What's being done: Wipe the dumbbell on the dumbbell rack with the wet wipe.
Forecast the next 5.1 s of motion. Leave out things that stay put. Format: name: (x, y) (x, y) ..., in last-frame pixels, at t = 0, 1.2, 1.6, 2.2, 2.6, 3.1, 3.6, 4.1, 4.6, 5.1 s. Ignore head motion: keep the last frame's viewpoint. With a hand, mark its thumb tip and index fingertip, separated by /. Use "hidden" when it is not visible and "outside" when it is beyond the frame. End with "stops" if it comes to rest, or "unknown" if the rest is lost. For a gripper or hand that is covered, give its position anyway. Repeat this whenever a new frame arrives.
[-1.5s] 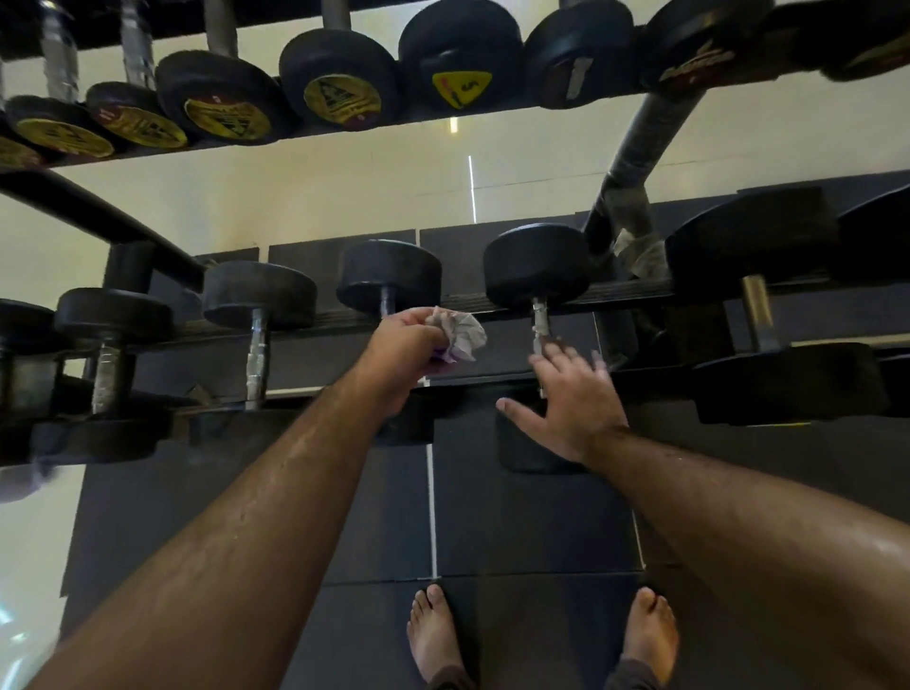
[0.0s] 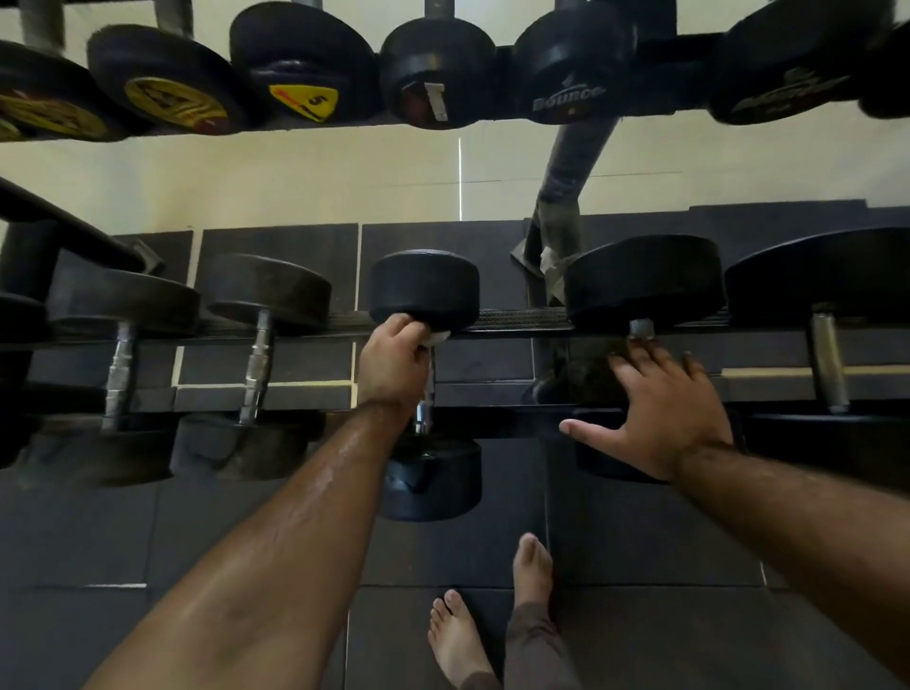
crumpled white wet wipe: (434, 337) (441, 365) (420, 380) (412, 372) (421, 355) (401, 376) (399, 400) (397, 363) (404, 376) (439, 347)
left hand: (417, 357)/(428, 341) (416, 384)/(427, 381) (407, 378)/(409, 373) (415, 371)/(421, 364) (427, 358)/(427, 354) (404, 368)/(395, 367) (389, 404)/(401, 394) (387, 375)/(402, 360) (393, 395)/(411, 385) (421, 372)/(432, 371)

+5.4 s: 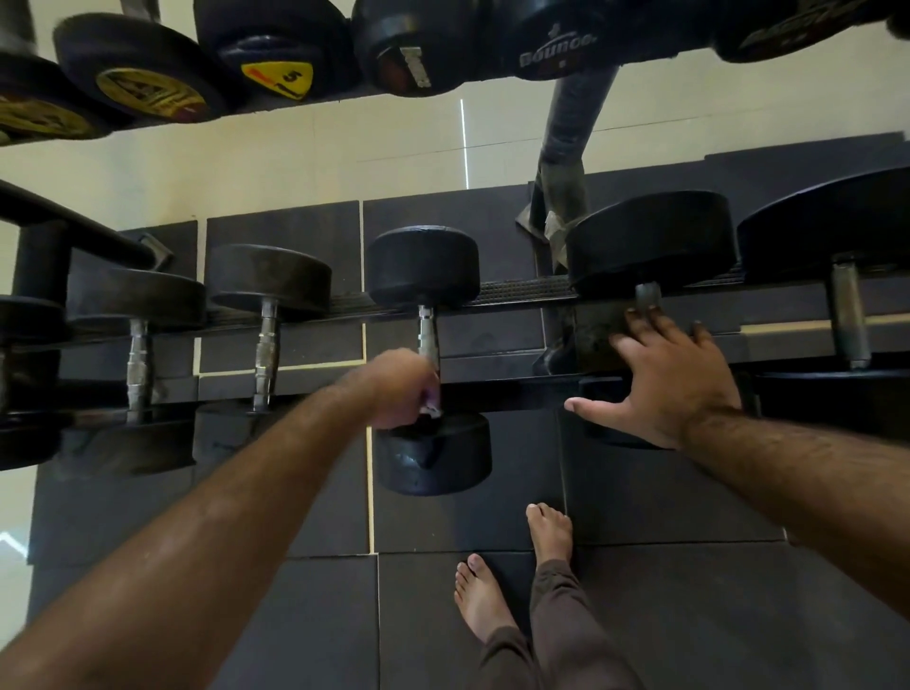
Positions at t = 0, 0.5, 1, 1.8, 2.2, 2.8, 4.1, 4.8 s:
crumpled white wet wipe: (431, 403) (453, 368) hidden hidden hidden hidden hidden (730, 301)
left hand: (422, 397)/(442, 401) (439, 366)/(449, 364) unknown
right hand: (562, 396)/(612, 333) (489, 388)/(508, 347) unknown

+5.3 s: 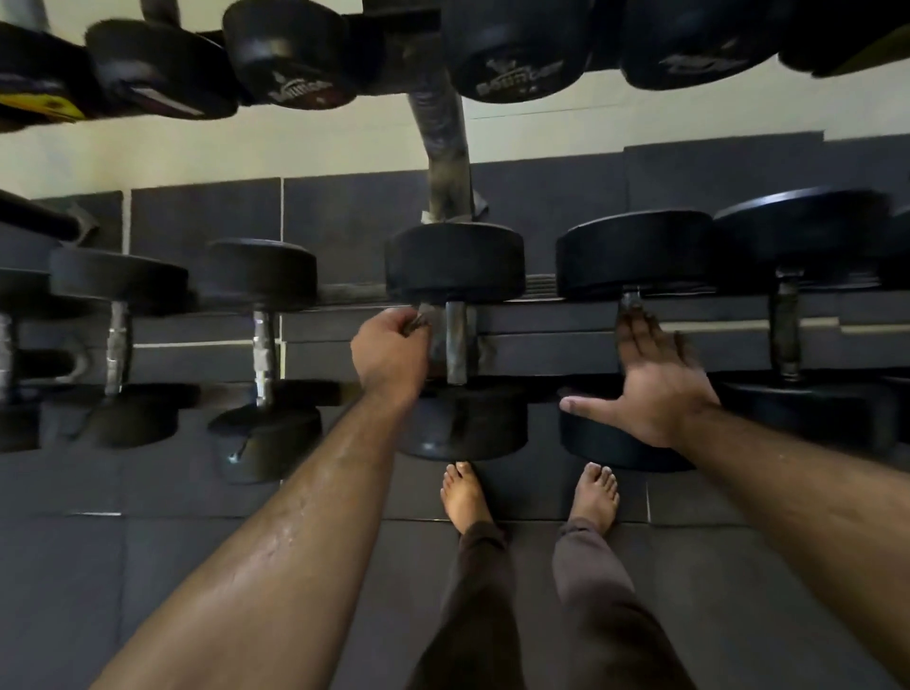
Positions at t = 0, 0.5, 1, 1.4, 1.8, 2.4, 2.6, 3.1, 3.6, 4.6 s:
crumpled white wet wipe: (422, 320) (470, 347) (469, 367) (471, 366) (480, 343) (474, 338) (473, 367) (409, 327) (413, 314) hidden
left hand: (428, 320)/(433, 318) (457, 352)/(460, 343) (456, 369)/(465, 361) (458, 367)/(471, 360) (467, 347)/(477, 338) (463, 344)/(471, 333) (464, 380)/(465, 377) (417, 344)/(419, 328) (430, 337)/(426, 330) (452, 327)/(458, 325)
right hand: (562, 390)/(631, 306) (537, 396)/(604, 309) (536, 397)/(603, 317) (537, 397)/(594, 314) (537, 396)/(596, 308) (540, 408)/(600, 317) (541, 409)/(600, 318) (540, 407)/(599, 321) stops

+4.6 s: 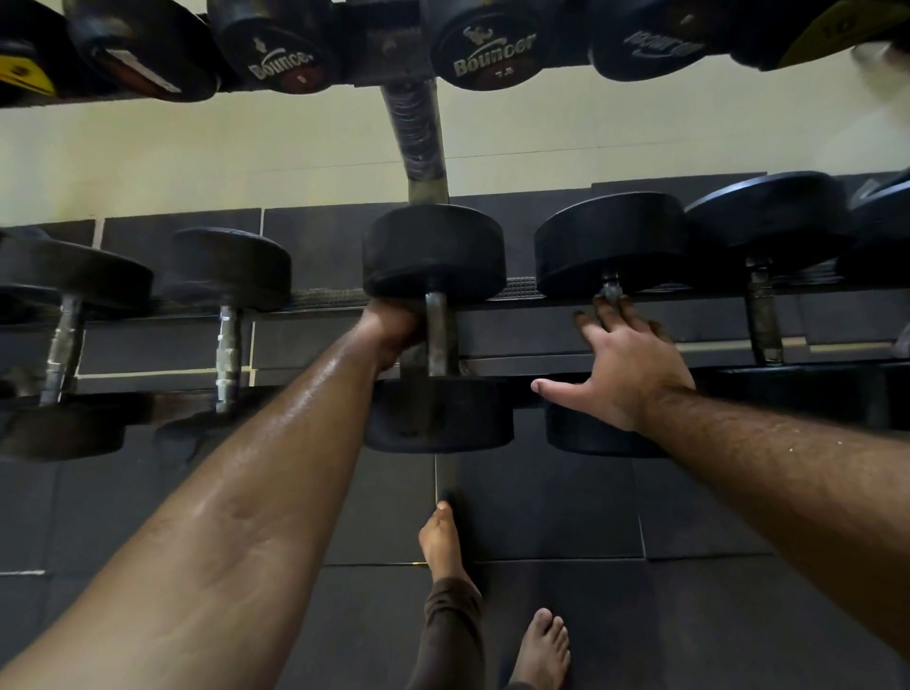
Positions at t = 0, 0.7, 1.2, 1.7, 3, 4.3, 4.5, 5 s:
crumpled white wet wipe: hidden (421, 317) (612, 308) (648, 285) (613, 301) (604, 308) (621, 284) (570, 296)
left hand: (432, 319)/(437, 317) (409, 315)/(413, 321) (613, 322)/(612, 318) (629, 302)/(630, 295) (615, 310)/(610, 302) (613, 323)/(591, 330) (609, 292)/(606, 303) (572, 306)/(568, 308)
right hand: (524, 376)/(579, 302) (529, 377)/(584, 310) (750, 343)/(787, 278) (757, 336)/(792, 275) (750, 326)/(792, 306) (750, 330)/(783, 319) (748, 333)/(782, 312) (747, 334)/(776, 316)

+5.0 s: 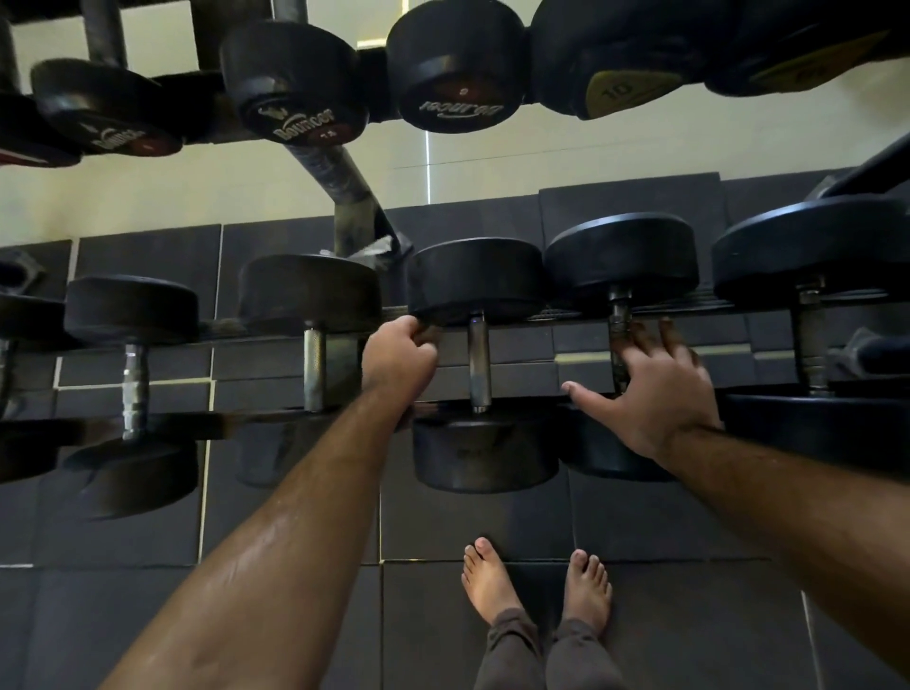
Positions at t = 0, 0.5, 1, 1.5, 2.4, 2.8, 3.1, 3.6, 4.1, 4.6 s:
crumpled white wet wipe: (428, 334) (455, 339) (446, 349) (437, 359) (655, 337) (658, 324) (647, 382) (658, 375) (642, 314) (639, 310)
left hand: (428, 344)/(428, 345) (457, 358)/(462, 341) (478, 394)/(473, 390) (442, 368)/(438, 370) (657, 348)/(651, 357) (644, 335)/(646, 328) (638, 382)/(643, 382) (647, 361)/(653, 365) (625, 323)/(634, 318) (625, 319)/(631, 310)
right hand: (561, 380)/(621, 353) (564, 379)/(621, 335) (564, 377)/(621, 328) (564, 381)/(624, 332) (784, 387)/(819, 316) (783, 393)/(810, 334) (775, 390)/(807, 326) (765, 388)/(805, 327) (759, 389)/(801, 331) (759, 389)/(803, 334)

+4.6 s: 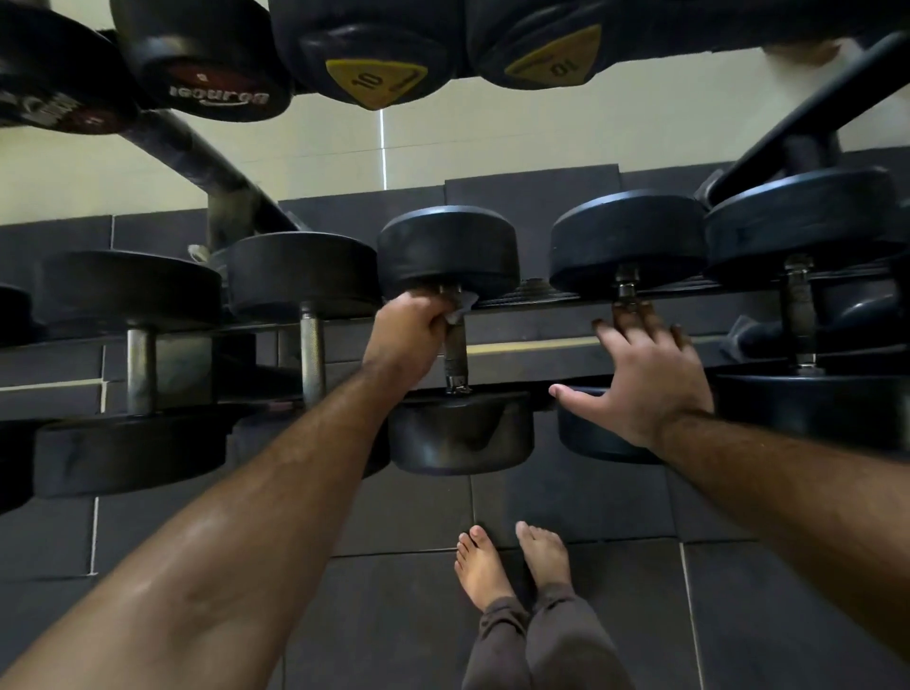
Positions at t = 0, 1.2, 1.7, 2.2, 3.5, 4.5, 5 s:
crumpled white wet wipe: (459, 304) (432, 377) (450, 364) (468, 351) (650, 302) (653, 285) (661, 362)
left hand: (444, 314)/(453, 304) (427, 376)/(431, 370) (437, 340)/(447, 322) (447, 374)/(468, 363) (667, 326)/(650, 317) (651, 304)/(648, 300) (658, 362)/(659, 361)
right hand: (547, 382)/(605, 326) (547, 384)/(603, 326) (548, 386)/(603, 330) (548, 386)/(604, 329) (765, 345)/(813, 301) (784, 366)/(812, 300) (778, 365)/(810, 307)

